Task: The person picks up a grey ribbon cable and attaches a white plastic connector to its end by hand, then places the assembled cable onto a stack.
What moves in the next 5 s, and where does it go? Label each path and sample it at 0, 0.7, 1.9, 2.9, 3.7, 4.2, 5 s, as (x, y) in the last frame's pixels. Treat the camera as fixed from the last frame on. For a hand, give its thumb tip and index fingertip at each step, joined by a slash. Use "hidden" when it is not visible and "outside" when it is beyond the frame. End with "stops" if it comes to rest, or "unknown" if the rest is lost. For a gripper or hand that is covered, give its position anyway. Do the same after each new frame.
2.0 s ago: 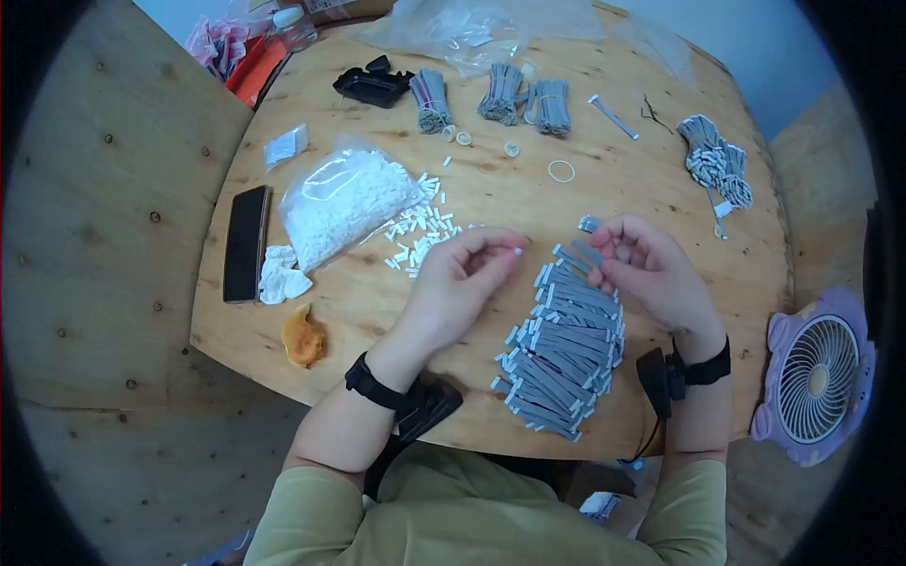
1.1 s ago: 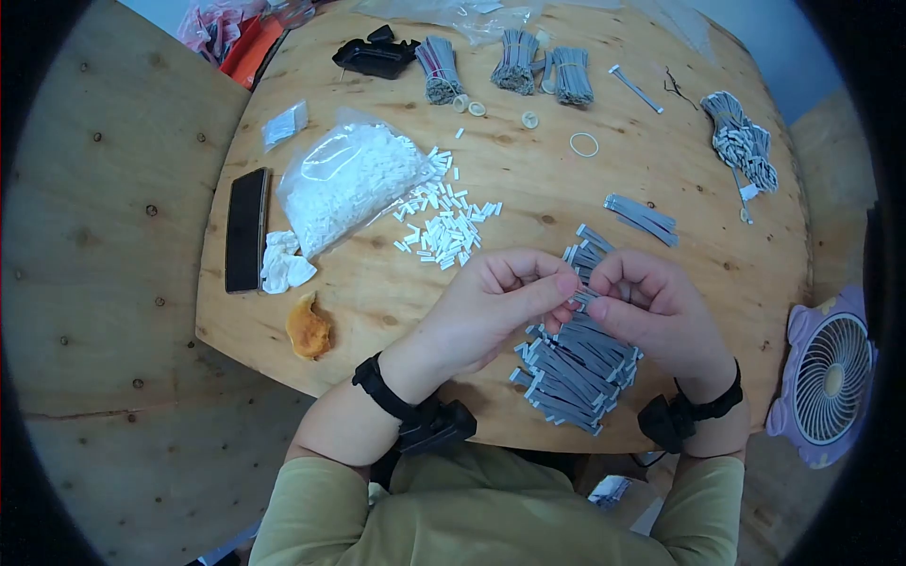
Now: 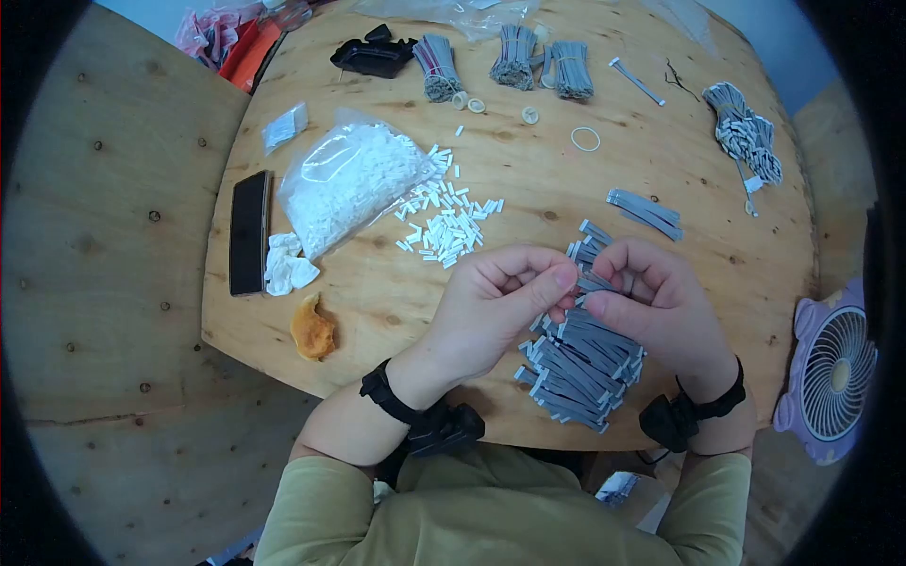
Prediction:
left hand: (563, 276)/(575, 276) (558, 277)/(578, 260) (569, 300)/(579, 273) (564, 294)/(575, 271) stops

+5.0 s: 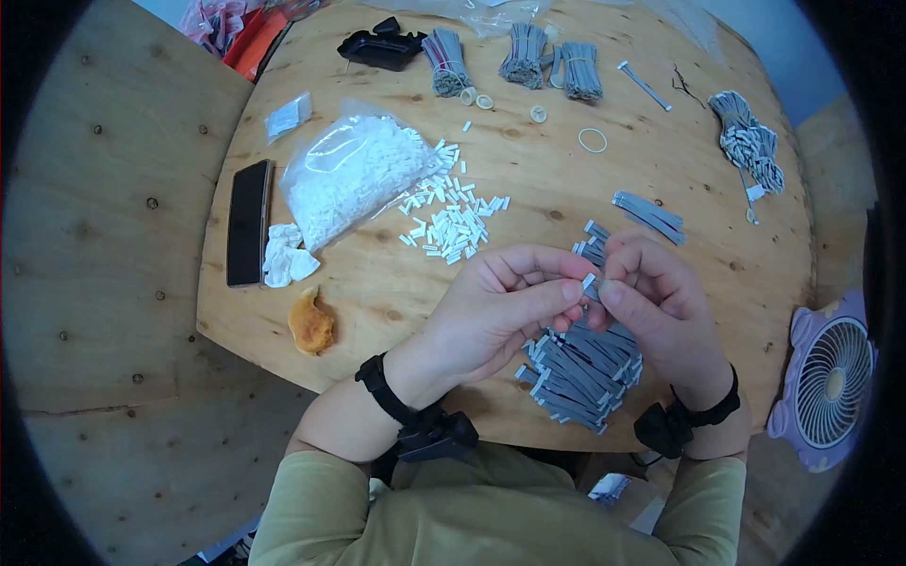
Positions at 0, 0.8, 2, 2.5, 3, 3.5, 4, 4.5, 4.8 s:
right hand: (614, 291)/(613, 294) (614, 297)/(614, 300) (615, 303)/(621, 306) (618, 304)/(626, 308) (615, 308)/(623, 309) (615, 303)/(616, 303) (613, 310)/(613, 302) (610, 302)/(610, 299) (607, 304)/(609, 304)

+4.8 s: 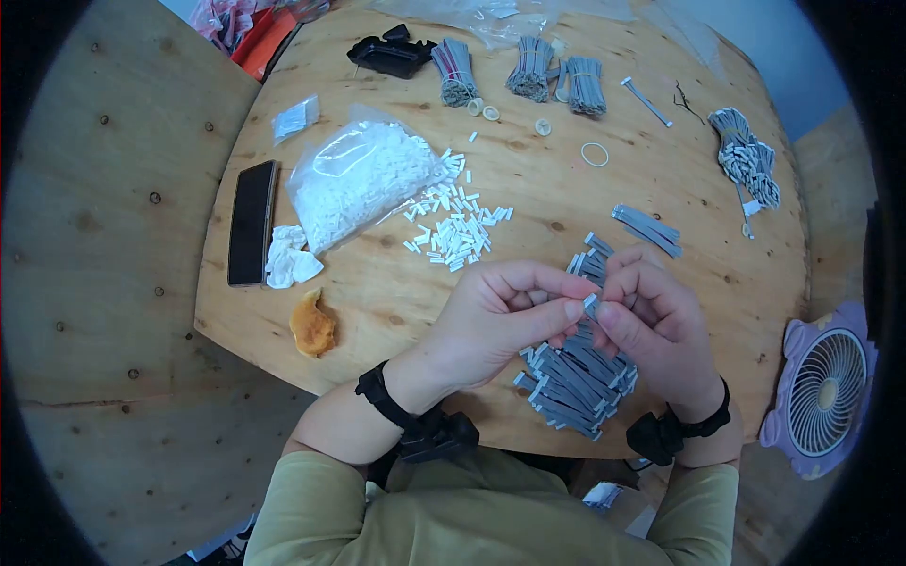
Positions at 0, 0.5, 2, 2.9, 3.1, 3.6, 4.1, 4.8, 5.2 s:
grey ribbon cable: (596, 308) (594, 312) (676, 287) (647, 312) (641, 314) (623, 330) (621, 329) (630, 326) (626, 336)
white plastic connector: hidden hidden hidden (548, 215) (585, 273) (615, 324) (611, 317) (612, 324) (612, 335)
left hand: (575, 309)/(586, 292) (570, 317)/(583, 301) (509, 222)/(512, 204) (544, 224)/(544, 215) (579, 281)/(583, 261) (604, 331)/(610, 322) (605, 321)/(607, 317) (605, 320)/(615, 308) (604, 325)/(614, 317)
right hand: (608, 313)/(609, 313) (605, 314)/(606, 315) (677, 299)/(672, 286) (647, 324)/(646, 318) (643, 328)/(640, 323) (626, 345)/(620, 342) (626, 344)/(620, 332) (631, 338)/(625, 339) (630, 346)/(623, 345)

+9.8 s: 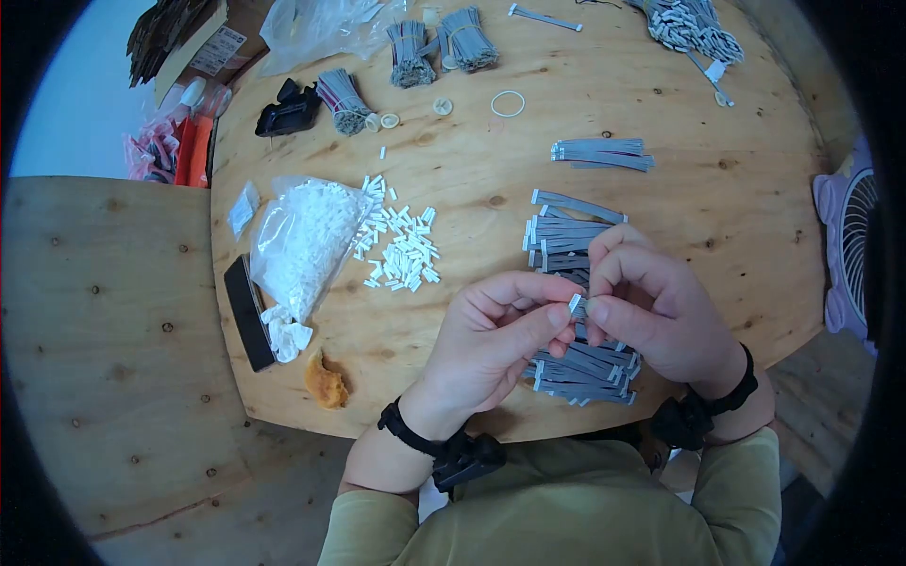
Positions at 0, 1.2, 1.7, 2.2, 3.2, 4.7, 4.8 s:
grey ribbon cable: (585, 310) (582, 297) (580, 268) hidden hidden hidden hidden
grey ribbon cable: hidden hidden (602, 169) (561, 165) (576, 184) (559, 304) (559, 305)
white plastic connector: (575, 303) (548, 290) (536, 264) hidden hidden hidden hidden
left hand: (558, 310)/(571, 285) (548, 288)/(545, 285) (519, 277)/(509, 269) (381, 241)/(381, 237) (418, 245)/(406, 234) (536, 314)/(546, 294) (540, 315)/(548, 297)
right hand: (600, 313)/(603, 311) (617, 304)/(613, 286) (661, 185)/(659, 189) (590, 168)/(594, 154) (597, 184)/(604, 180) (577, 318)/(574, 308) (575, 319)/(572, 312)

